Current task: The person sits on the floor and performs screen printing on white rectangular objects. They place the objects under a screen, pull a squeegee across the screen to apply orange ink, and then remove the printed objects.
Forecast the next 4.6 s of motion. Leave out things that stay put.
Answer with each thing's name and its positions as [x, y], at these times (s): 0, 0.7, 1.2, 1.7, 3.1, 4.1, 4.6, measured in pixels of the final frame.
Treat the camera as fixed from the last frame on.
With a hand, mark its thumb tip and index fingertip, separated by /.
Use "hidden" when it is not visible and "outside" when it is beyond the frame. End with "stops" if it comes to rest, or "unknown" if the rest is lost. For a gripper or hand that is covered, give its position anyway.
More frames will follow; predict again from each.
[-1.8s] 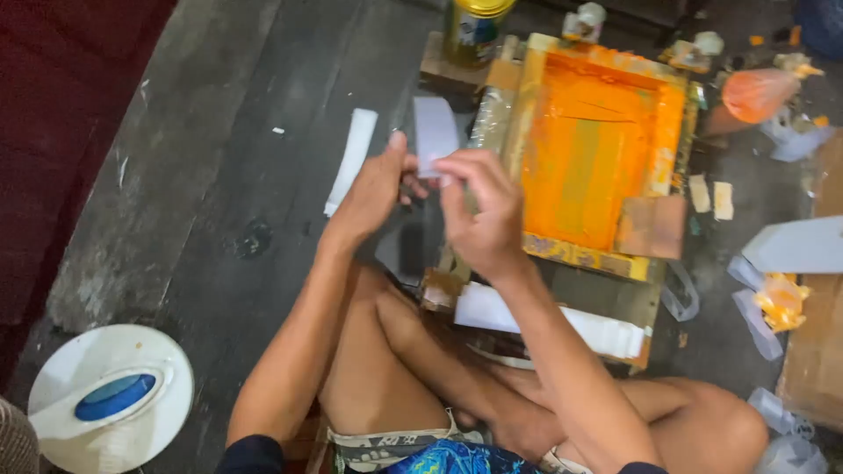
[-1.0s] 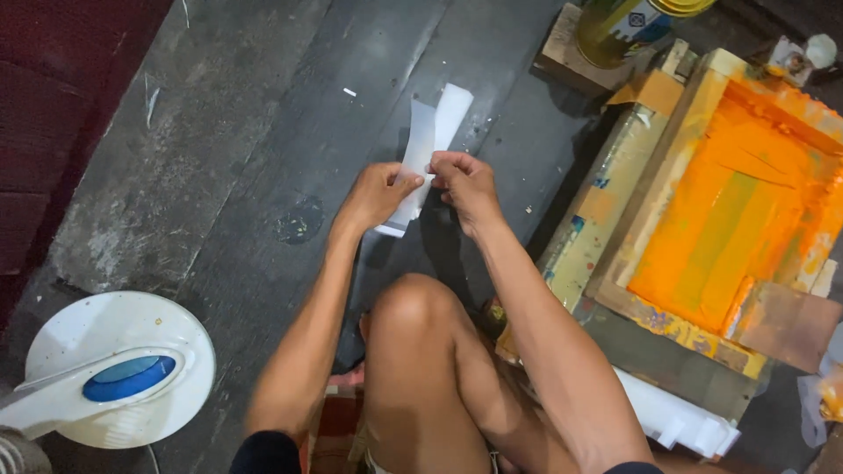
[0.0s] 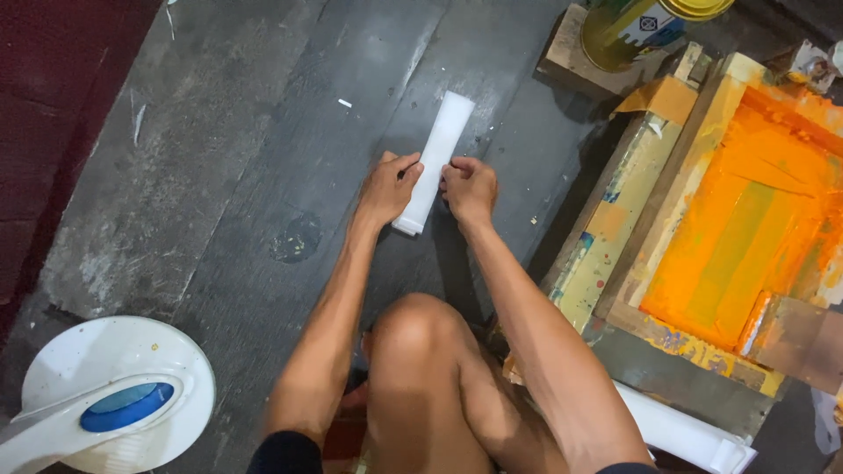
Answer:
translucent white plastic strip: hidden hidden hidden hidden [790, 422] outside outside
wooden printing screen with orange ink: [744, 230] [744, 230] [744, 230] [744, 230] [744, 230] [696, 251] [713, 257]
left hand: [417, 165]/[417, 158] [412, 155]/[400, 141] [560, 362]/[526, 351] [537, 369]/[498, 369] [612, 441]/[655, 396] [596, 334]/[634, 268] [647, 329]/[638, 289]
right hand: [447, 170]/[452, 163] [496, 182]/[495, 172] [610, 454]/[595, 437] [536, 426]/[535, 418] [789, 467]/[782, 459] outside outside

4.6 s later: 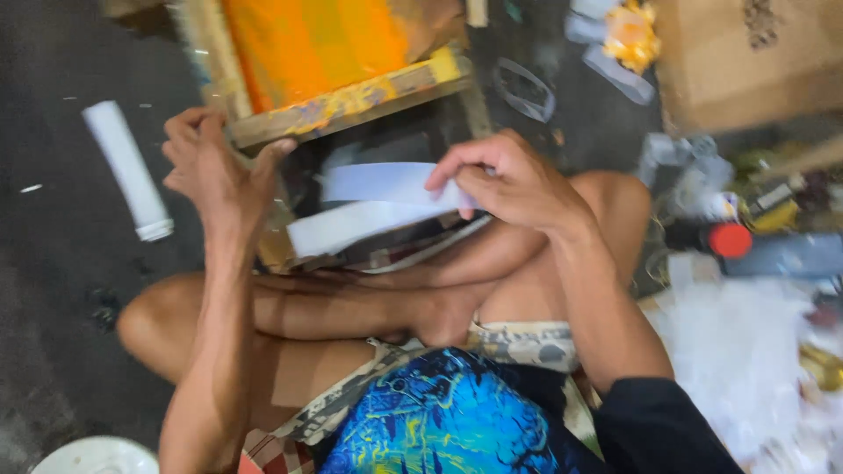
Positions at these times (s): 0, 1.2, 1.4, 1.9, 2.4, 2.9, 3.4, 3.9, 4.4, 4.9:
translucent white plastic strip: [393, 182] [348, 74] [338, 60] [334, 49] [333, 49] [332, 48] [346, 111] hidden hidden hidden
wooden printing screen with orange ink: [327, 46] outside outside outside outside outside outside [302, 7] outside outside
wooden squeegee: [428, 18] [428, 18] [428, 18] [428, 18] [428, 18] [428, 18] [428, 18] [428, 18] [432, 54] outside
left hand: [289, 148]/[234, 127] outside outside outside outside outside [278, 112]/[201, 83] [315, 171]/[264, 143] [299, 74]/[237, 52] outside
right hand: [465, 180]/[430, 193] [380, 157]/[371, 134] [371, 148]/[365, 128] [378, 159]/[367, 132] [381, 161]/[368, 133] [383, 163]/[369, 134] [390, 181]/[362, 186] [387, 176]/[364, 180] [434, 75]/[462, 53] outside

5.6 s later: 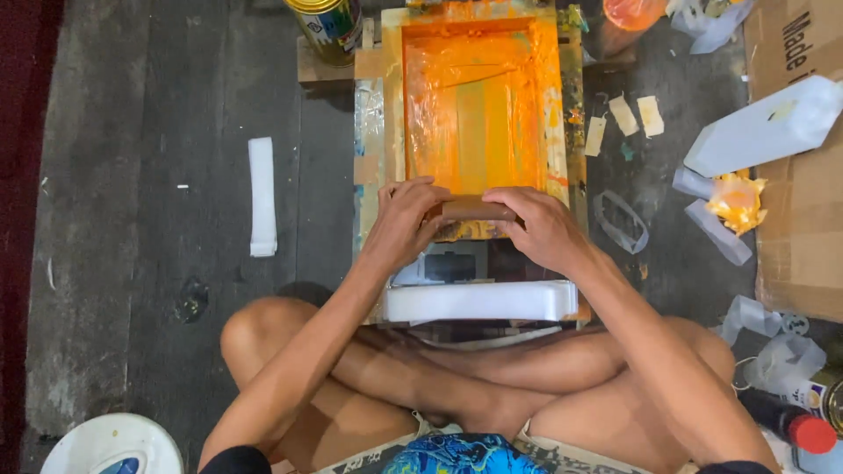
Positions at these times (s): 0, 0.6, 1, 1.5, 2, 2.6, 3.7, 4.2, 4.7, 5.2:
wooden squeegee: [474, 211] [472, 103] [476, 178] [470, 128] [472, 145] [473, 147] [477, 159] [473, 138] [478, 193] [472, 113]
left hand: [447, 212]/[448, 200] [438, 113]/[446, 99] [441, 186]/[452, 168] [437, 135]/[450, 123] [436, 149]/[452, 139] [437, 150]/[450, 141] [438, 162]/[449, 152] [437, 144]/[449, 134] [439, 187]/[449, 186] [434, 121]/[447, 110]
right hand: [496, 218]/[484, 201] [499, 113]/[484, 95] [494, 187]/[494, 170] [498, 143]/[486, 119] [499, 152]/[489, 134] [500, 157]/[488, 140] [510, 169]/[496, 151] [498, 145]/[489, 127] [510, 199]/[495, 184] [500, 120]/[487, 104]

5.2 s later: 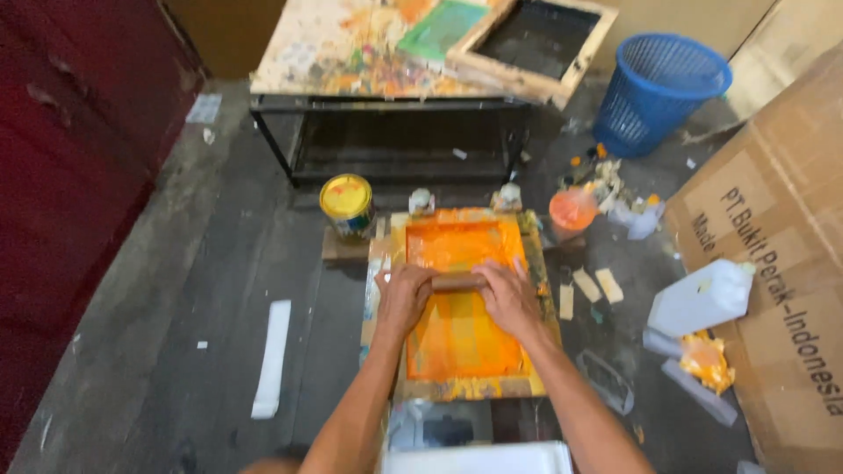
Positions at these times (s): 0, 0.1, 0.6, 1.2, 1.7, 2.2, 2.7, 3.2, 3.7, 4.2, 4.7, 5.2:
wooden squeegee: [457, 282] [459, 290] [466, 353] [460, 283] [464, 350] [454, 277] [463, 346] [457, 280] [461, 327] [460, 309] [458, 298] [465, 343]
left hand: [428, 285]/[438, 277] [430, 294]/[438, 288] [432, 346]/[438, 343] [428, 287]/[439, 282] [433, 345]/[440, 345] [425, 280]/[436, 272] [431, 341]/[440, 336] [427, 282]/[437, 276] [432, 331]/[438, 324] [428, 311]/[435, 307] [428, 299]/[435, 297] [433, 339]/[441, 337]
right hand: [481, 285]/[469, 273] [483, 295]/[473, 281] [488, 359]/[481, 345] [486, 288]/[476, 275] [495, 352]/[482, 340] [477, 280]/[470, 270] [490, 350]/[481, 338] [485, 288]/[473, 273] [488, 334]/[478, 313] [484, 317]/[474, 299] [484, 303]/[473, 287] [491, 350]/[481, 337]

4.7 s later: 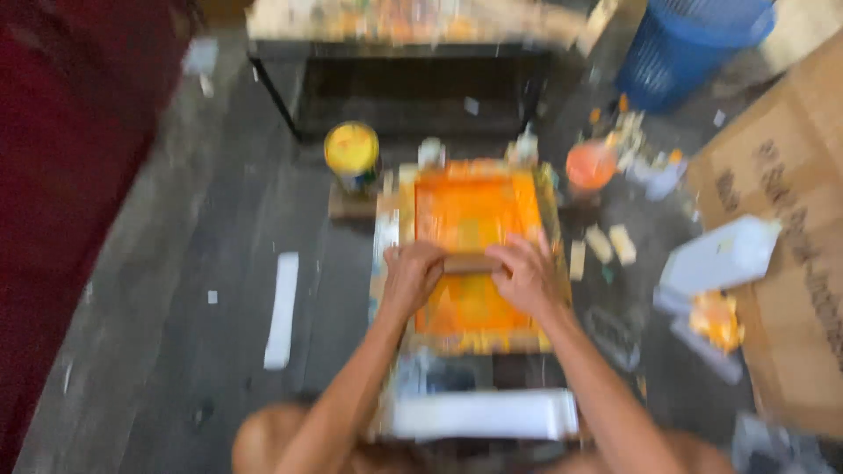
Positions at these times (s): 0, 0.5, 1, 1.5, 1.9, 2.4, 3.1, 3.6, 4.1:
wooden printing screen with orange ink: [474, 253] [474, 253] [474, 253] [474, 253] [474, 253] [474, 253] [474, 253] [474, 274] [476, 275]
wooden squeegee: [472, 263] [478, 309] [471, 241] [475, 313] [470, 249] [473, 278] [541, 286] [543, 296] [577, 162]
left hand: [441, 264]/[448, 261] [446, 304]/[453, 302] [440, 242]/[450, 234] [444, 308]/[452, 298] [437, 250]/[446, 247] [441, 283]/[448, 275] [439, 288]/[427, 259] [437, 304]/[409, 267] [420, 335]/[392, 280]
right hand: [498, 268]/[487, 252] [505, 316]/[495, 303] [493, 249]/[486, 234] [502, 319]/[491, 304] [494, 258]/[485, 243] [494, 286]/[488, 270] [545, 288]/[547, 295] [546, 299]/[555, 309] [597, 316]/[584, 299]

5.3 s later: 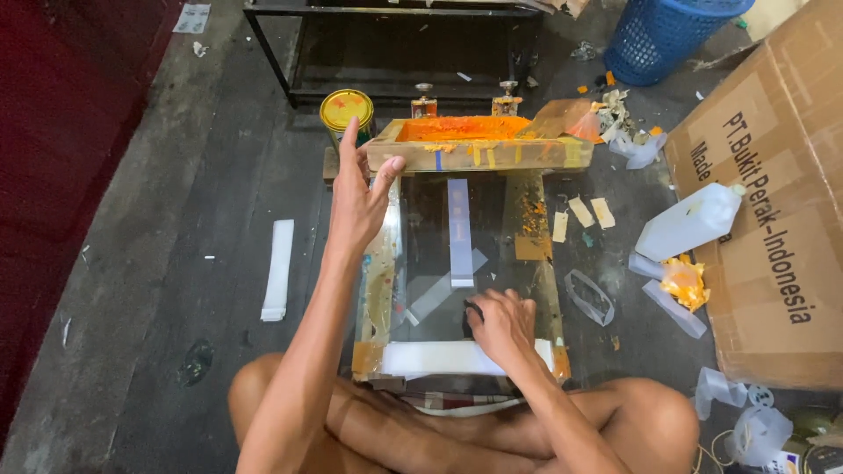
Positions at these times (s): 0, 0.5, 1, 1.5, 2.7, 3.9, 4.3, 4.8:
translucent white plastic strip: [460, 232] [460, 235] [460, 245] [503, 323] [266, 255] [281, 264] [280, 263] [258, 222]
wooden printing screen with orange ink: [474, 141] [474, 139] [476, 144] [468, 197] [466, 206] stops
left hand: [401, 158]/[352, 118] [400, 156]/[350, 117] [401, 166]/[353, 124] [422, 285]/[381, 219] [263, 276]/[272, 279] [279, 260]/[277, 256] [279, 261]/[280, 259] [280, 237]/[284, 225]
right hand: [469, 313]/[470, 307] [466, 302]/[465, 285] [464, 300]/[466, 303] [555, 299]/[550, 305] [295, 295]/[286, 277] [293, 264]/[296, 259] [293, 265]/[295, 259] [313, 238]/[315, 230]

